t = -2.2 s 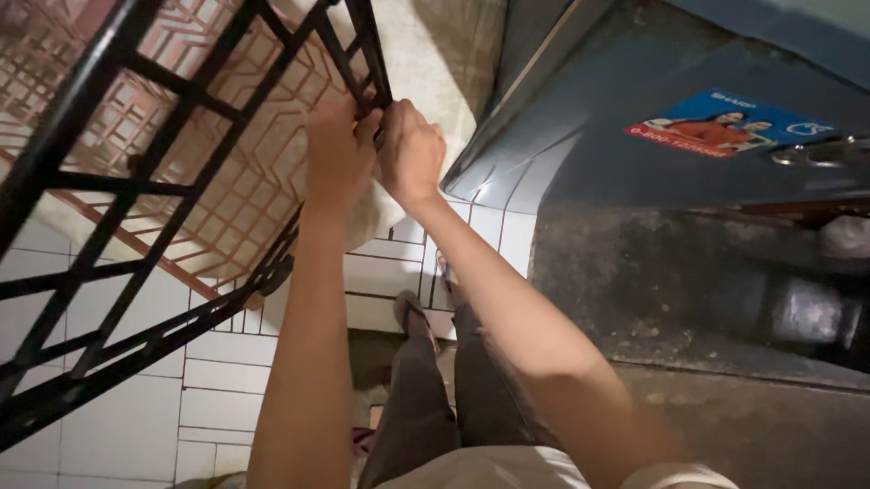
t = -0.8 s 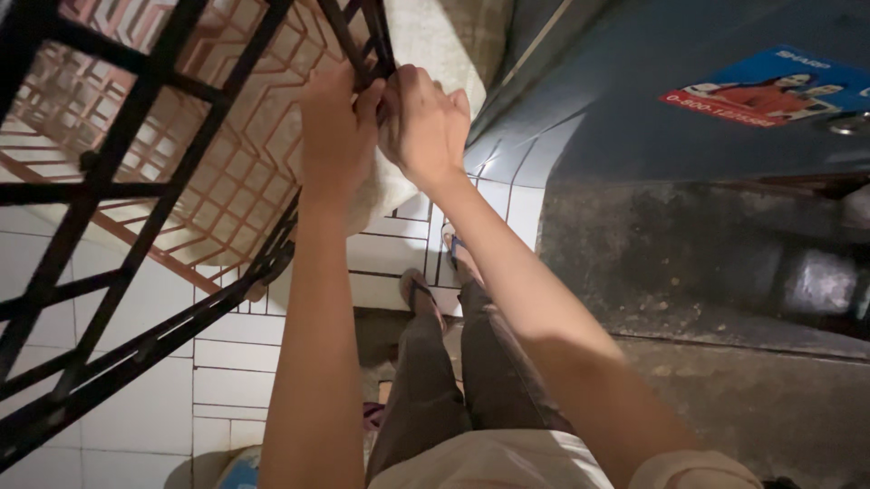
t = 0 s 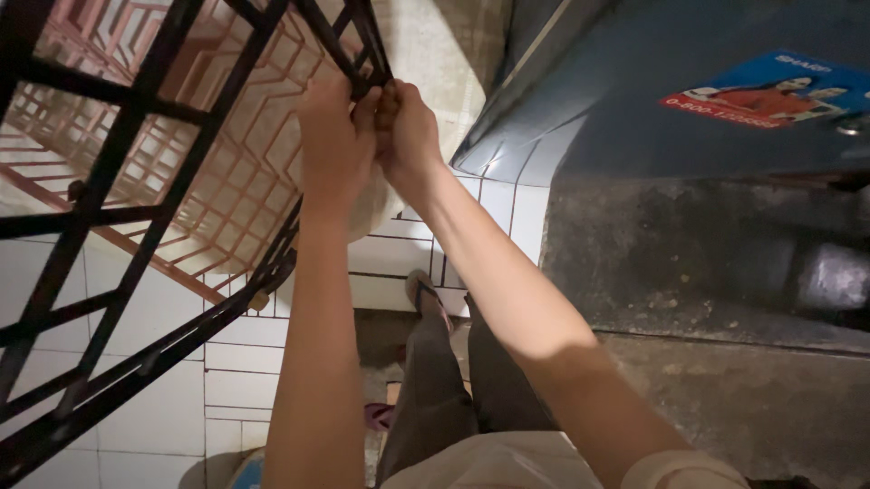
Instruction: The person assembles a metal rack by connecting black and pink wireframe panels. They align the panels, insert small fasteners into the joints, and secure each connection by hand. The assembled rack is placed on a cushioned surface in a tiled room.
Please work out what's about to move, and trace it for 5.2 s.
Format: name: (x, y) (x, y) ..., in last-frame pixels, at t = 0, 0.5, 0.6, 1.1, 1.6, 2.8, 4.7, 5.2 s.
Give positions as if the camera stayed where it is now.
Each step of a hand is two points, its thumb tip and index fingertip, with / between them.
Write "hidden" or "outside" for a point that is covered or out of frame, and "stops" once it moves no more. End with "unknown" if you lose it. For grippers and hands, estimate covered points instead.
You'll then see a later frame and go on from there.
black and pink dish rack: (177, 156) (176, 156) (179, 155) (179, 160) (135, 104) outside outside outside
small pink screw cap: (389, 101) (382, 107) (381, 108) (374, 115) hidden hidden hidden hidden
left hand: (371, 91)/(367, 88) (372, 93)/(366, 85) (371, 93)/(365, 90) (359, 102)/(354, 101) (299, 166)/(274, 132) outside outside outside
right hand: (399, 87)/(389, 102) (390, 91)/(386, 106) (394, 88)/(378, 103) (392, 91)/(364, 115) (306, 130)/(305, 128) outside unknown

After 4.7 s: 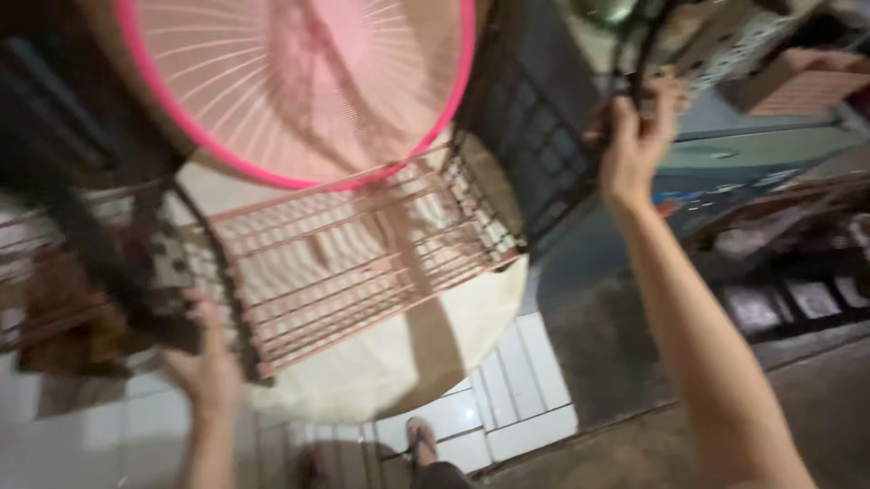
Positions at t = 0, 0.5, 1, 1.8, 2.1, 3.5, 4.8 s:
black and pink dish rack: (360, 258) (372, 212) (372, 212) (372, 212) (372, 212) (372, 212) (371, 220)
small pink screw cap: hidden hidden hidden hidden (597, 256) (326, 376) (376, 314)
left hand: (207, 307)/(202, 305) (480, 220)/(468, 207) (745, 90)/(751, 68) (744, 115)/(745, 105) (528, 330)/(540, 298) (283, 321)/(282, 290) (384, 295)/(387, 307)
right hand: (623, 97)/(629, 87) (732, 94)/(732, 85) (732, 90)/(734, 72) (775, 109)/(781, 107) (597, 257)/(601, 245) (319, 376)/(329, 372) (374, 317)/(382, 315)

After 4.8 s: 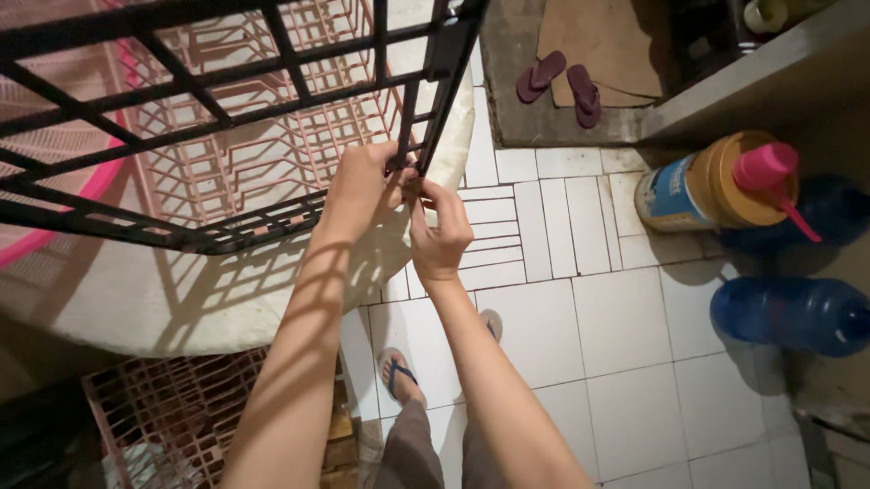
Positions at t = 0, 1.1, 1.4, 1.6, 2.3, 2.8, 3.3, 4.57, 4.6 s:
black and pink dish rack: (265, 122) (243, 103) (241, 97) (253, 93) (258, 99) stops
small pink screw cap: (415, 186) (420, 183) (420, 181) (422, 176) (423, 162) (425, 148) hidden (424, 150) (424, 152)
left hand: (398, 164)/(413, 169) (409, 166)/(405, 159) (411, 162)/(405, 157) (416, 158)/(411, 150) (419, 152)/(411, 147) (426, 127)/(418, 121) stops
right hand: (414, 190)/(422, 179) (410, 183)/(425, 174) (416, 185)/(427, 172) (415, 178)/(428, 172) (423, 165)/(413, 170) (422, 147)/(429, 153) (427, 137)/(405, 143) (440, 135)/(419, 146) (444, 137)/(422, 148)

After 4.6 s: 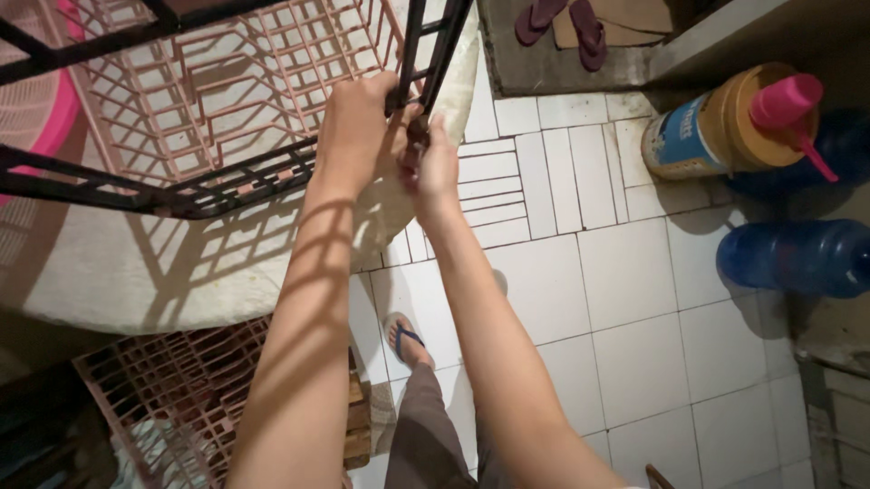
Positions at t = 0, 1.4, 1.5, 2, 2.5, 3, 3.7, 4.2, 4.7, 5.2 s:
black and pink dish rack: (231, 88) (239, 92) (233, 87) (224, 91) (223, 94) (216, 98) (221, 85) (194, 114) (194, 114) (154, 107)
small pink screw cap: (419, 130) (417, 134) (416, 133) (410, 126) (409, 121) (407, 126) (390, 142) (377, 153) stops
small pink screw cap: hidden hidden hidden hidden hidden hidden hidden (403, 235) (261, 260) (209, 231)
left hand: (410, 104)/(401, 101) (406, 110)/(403, 106) (406, 113)/(401, 113) (405, 111)/(398, 103) (404, 107)/(391, 109) (402, 111)/(392, 107) (392, 126)/(388, 116) (275, 268)/(252, 258) (147, 178)/(147, 157) (180, 197)/(173, 192)
right hand: (439, 111)/(416, 126) (433, 122)/(405, 137) (432, 129)/(409, 135) (410, 122)/(399, 141) (417, 120)/(392, 134) (417, 125)/(389, 139) (415, 71)/(408, 77) (396, 245)/(409, 226) (259, 266)/(266, 251) (203, 241)/(212, 222)

